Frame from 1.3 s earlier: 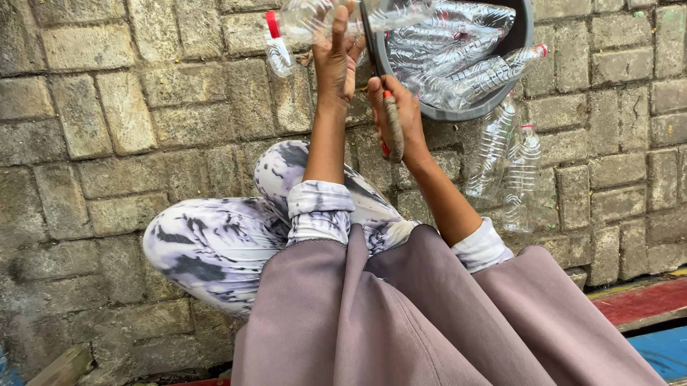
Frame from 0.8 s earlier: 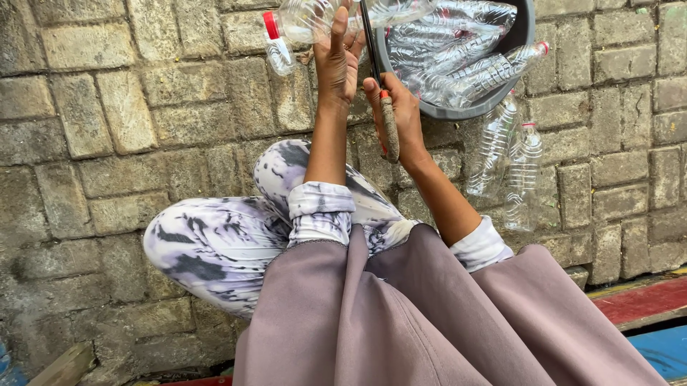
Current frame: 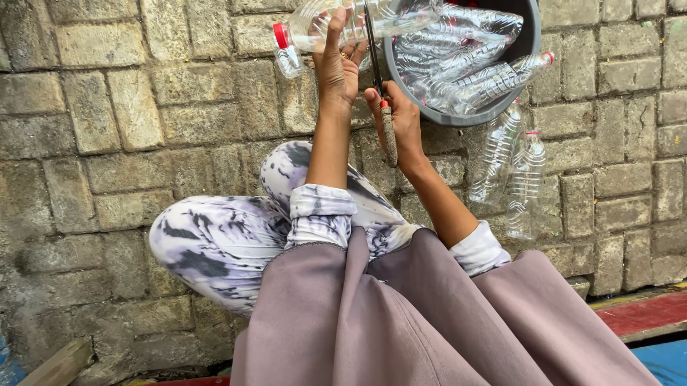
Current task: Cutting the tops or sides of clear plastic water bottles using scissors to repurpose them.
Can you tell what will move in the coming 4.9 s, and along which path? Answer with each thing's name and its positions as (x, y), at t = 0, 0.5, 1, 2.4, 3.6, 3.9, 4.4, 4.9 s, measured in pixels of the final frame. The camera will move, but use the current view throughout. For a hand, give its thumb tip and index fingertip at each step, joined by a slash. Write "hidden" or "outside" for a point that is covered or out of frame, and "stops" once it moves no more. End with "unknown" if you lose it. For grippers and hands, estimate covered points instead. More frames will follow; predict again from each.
left hand: (338, 24)/(327, 9) (339, 18)/outside (335, 21)/(307, 24) (342, 24)/(293, 10) (344, 24)/(301, 14) (346, 24)/(299, 11) (351, 26)/(303, 18) (349, 24)/(310, 16)

